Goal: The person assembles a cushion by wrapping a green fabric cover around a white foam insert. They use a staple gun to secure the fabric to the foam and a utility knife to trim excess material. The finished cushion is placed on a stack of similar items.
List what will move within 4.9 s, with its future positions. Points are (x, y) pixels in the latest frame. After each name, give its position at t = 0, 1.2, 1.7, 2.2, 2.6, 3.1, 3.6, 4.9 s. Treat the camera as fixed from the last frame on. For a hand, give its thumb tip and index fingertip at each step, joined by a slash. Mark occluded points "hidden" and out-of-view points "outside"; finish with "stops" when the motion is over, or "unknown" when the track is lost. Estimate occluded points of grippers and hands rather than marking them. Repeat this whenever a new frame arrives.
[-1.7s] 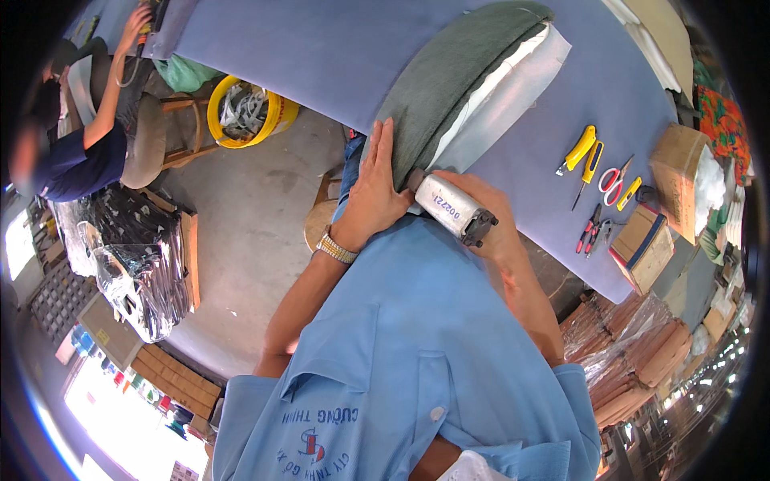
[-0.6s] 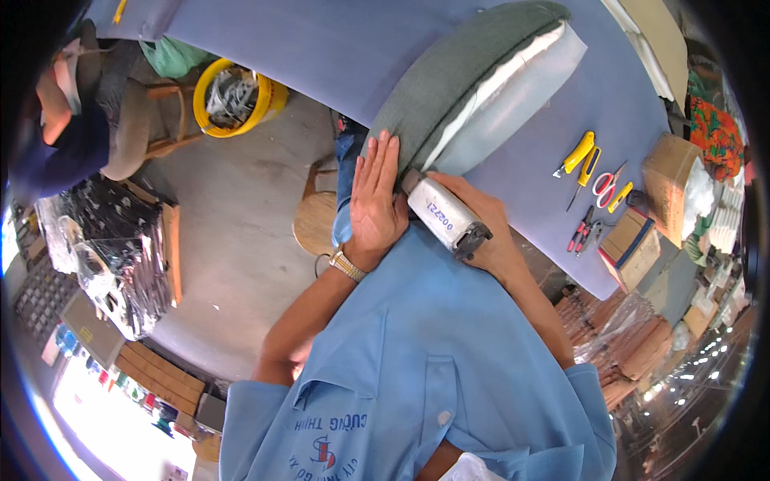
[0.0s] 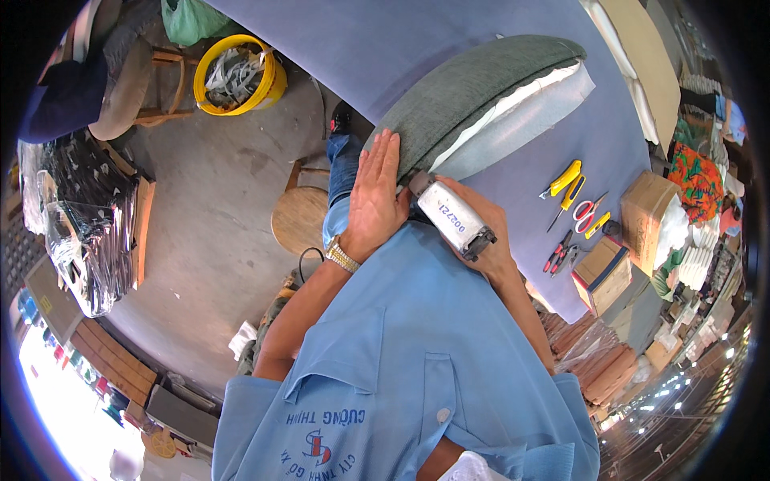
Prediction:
green fabric-covered cushion: (484, 102) (470, 100) (470, 99) (469, 78) (459, 83) (471, 91) (460, 80) (516, 74)
silver pneumatic staple gun: (452, 216) (521, 172) (507, 164) (498, 161) (517, 155) (532, 169) stops
left hand: (400, 191)/(392, 134) (428, 187)/(364, 134) (406, 171)/(379, 134) (388, 148)/(373, 111) (391, 153)/(342, 107) (377, 168)/(358, 120) (370, 163)/(348, 118) (451, 183)/(473, 126)
right hand: (438, 224)/(440, 177) (509, 180)/(532, 158) (492, 172)/(521, 142) (490, 172)/(516, 142) (519, 156)/(536, 138) (670, 425)/(675, 379) (638, 474)/outside (566, 59)/(572, 52)

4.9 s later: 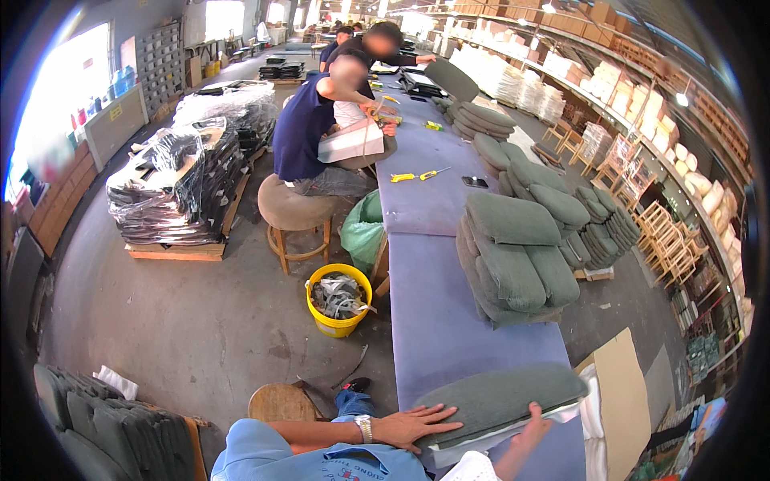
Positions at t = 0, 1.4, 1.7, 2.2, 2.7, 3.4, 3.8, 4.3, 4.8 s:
green fabric-covered cushion: (499, 406) (437, 390) (438, 383) (439, 375) (468, 402) (462, 392) (460, 393) (451, 400) (440, 396)
left hand: (423, 451)/(460, 423) (427, 329)/(424, 322) (423, 322)/(423, 317) (420, 313)/(423, 308) (446, 347)/(450, 334) (419, 339)/(422, 332) (414, 357)/(422, 335) (404, 359)/(414, 342) (381, 375)/(397, 359)
right hand: (533, 404)/(541, 403) (452, 467)/(453, 469) (474, 468)/(477, 467) (482, 453)/(491, 448) (512, 468)/(521, 462) (515, 453)/(521, 445) (514, 453)/(516, 446) (500, 459)/(510, 455) (497, 466)/(502, 460)

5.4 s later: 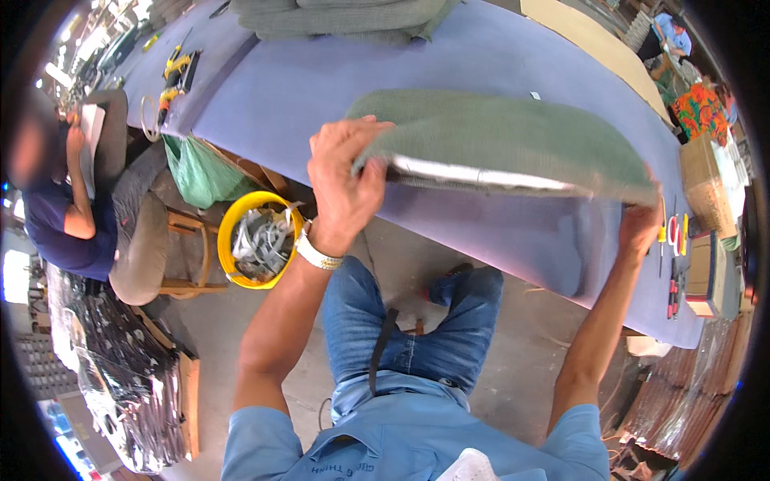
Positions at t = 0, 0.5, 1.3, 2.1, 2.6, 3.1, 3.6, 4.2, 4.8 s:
green fabric-covered cushion: (505, 147) (505, 80) (491, 74) (533, 111) (507, 120) (500, 114) (497, 90) (495, 103) (497, 110)
left hand: (387, 151)/(387, 131) (364, 32)/(372, 64) (345, 24)/(372, 68) outside/(387, 61) (312, 88)/(336, 81) (318, 100)/(334, 90) (332, 72)/(335, 63) (344, 89)/(342, 84) (364, 92)/(343, 91)
right hand: (658, 188)/(643, 165) (438, 64)/(424, 37) (404, 58)/(408, 53) (415, 64)/(415, 42) (377, 88)/(348, 72) (364, 96)/(342, 83) (357, 67)/(346, 62) (349, 84)/(356, 69) (360, 79)/(364, 63)

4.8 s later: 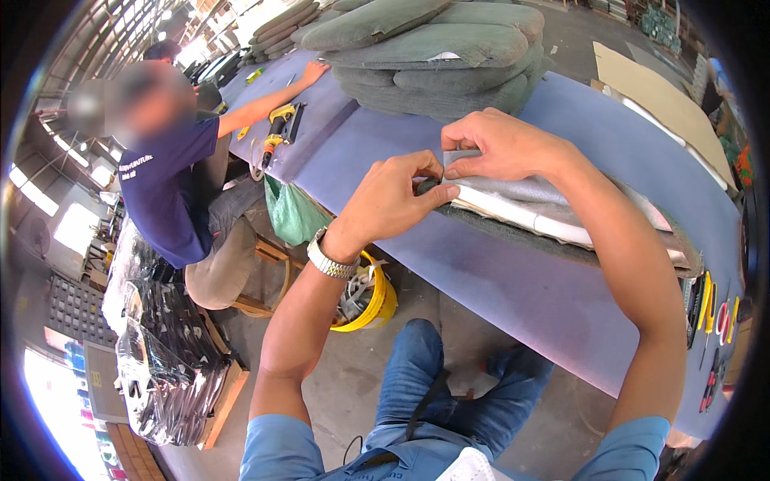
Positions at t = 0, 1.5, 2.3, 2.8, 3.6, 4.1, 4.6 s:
green fabric-covered cushion: (563, 214) (564, 237) (559, 259) (565, 273) (574, 280) (562, 268) (562, 265)
left hand: (452, 188)/(434, 184) (423, 192)/(413, 195) (426, 234)/(427, 220) (475, 290)/(515, 267) (584, 341)/(615, 329) (564, 330)/(605, 321) (602, 343)/(634, 325)
right hand: (449, 176)/(454, 158) (443, 195)/(440, 179) (436, 236)/(434, 222) (675, 314)/(675, 300) (646, 314)/(650, 298) stops

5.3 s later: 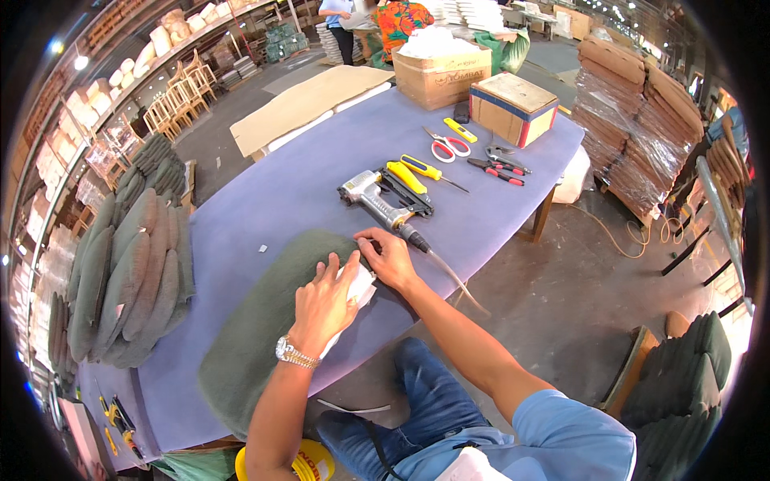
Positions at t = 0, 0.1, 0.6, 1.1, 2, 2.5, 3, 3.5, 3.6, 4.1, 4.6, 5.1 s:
green fabric-covered cushion: (277, 327) (277, 325) (275, 330) (280, 325) (284, 322) (294, 327) (283, 321) (251, 371) (263, 356) (268, 328) (269, 316) (276, 319)
left hand: (348, 296)/(354, 255) (353, 291)/(355, 252) (360, 275)/(354, 260) (363, 276)/(357, 257) (350, 268)/(355, 253) (392, 323)/(402, 290) (312, 344)/(285, 294) (278, 383)/(258, 333) (303, 347)/(280, 300) (322, 264)/(326, 253) (325, 272)/(330, 267) (366, 303)/(365, 289)
right hand: (361, 242)/(360, 238) (369, 247)/(370, 242) (368, 290)/(375, 277) (372, 275)/(377, 248) (374, 267)/(375, 252) (391, 260)/(376, 246) (331, 233)/(316, 229) (322, 343)/(294, 287) (343, 323)/(330, 270) (343, 297)/(337, 249) (343, 287)/(341, 259) (365, 297)/(372, 265)

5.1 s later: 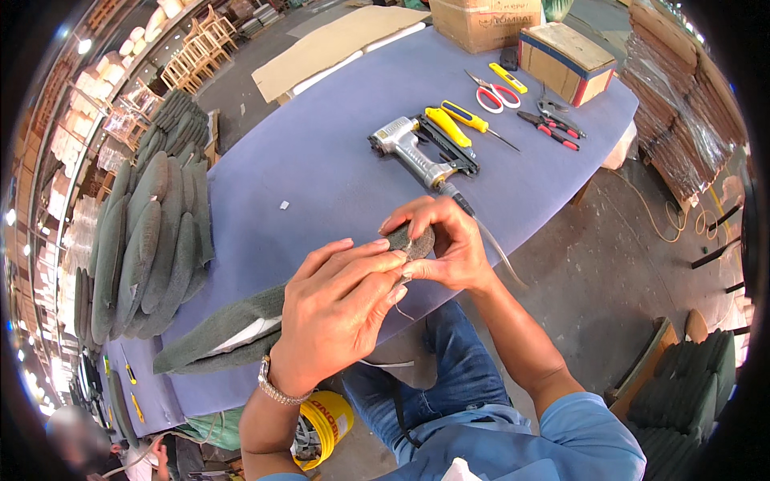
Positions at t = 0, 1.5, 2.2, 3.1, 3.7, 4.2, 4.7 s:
green fabric-covered cushion: (292, 307) (320, 318) (319, 347) (282, 308) (281, 297) (303, 299) (346, 323)
left hand: (399, 289)/(398, 273) (416, 315)/(411, 309) (404, 325)/(400, 310) (310, 259)/(304, 230) (172, 340)/(156, 323) (178, 394)/(212, 365) (333, 478)/(278, 436)
right hand: (398, 278)/(408, 240) (516, 460)/(459, 472) (459, 374)/(457, 288) (379, 282)/(372, 217) (394, 243)/(394, 188) (446, 179)/(437, 154) (411, 92)/(376, 102)

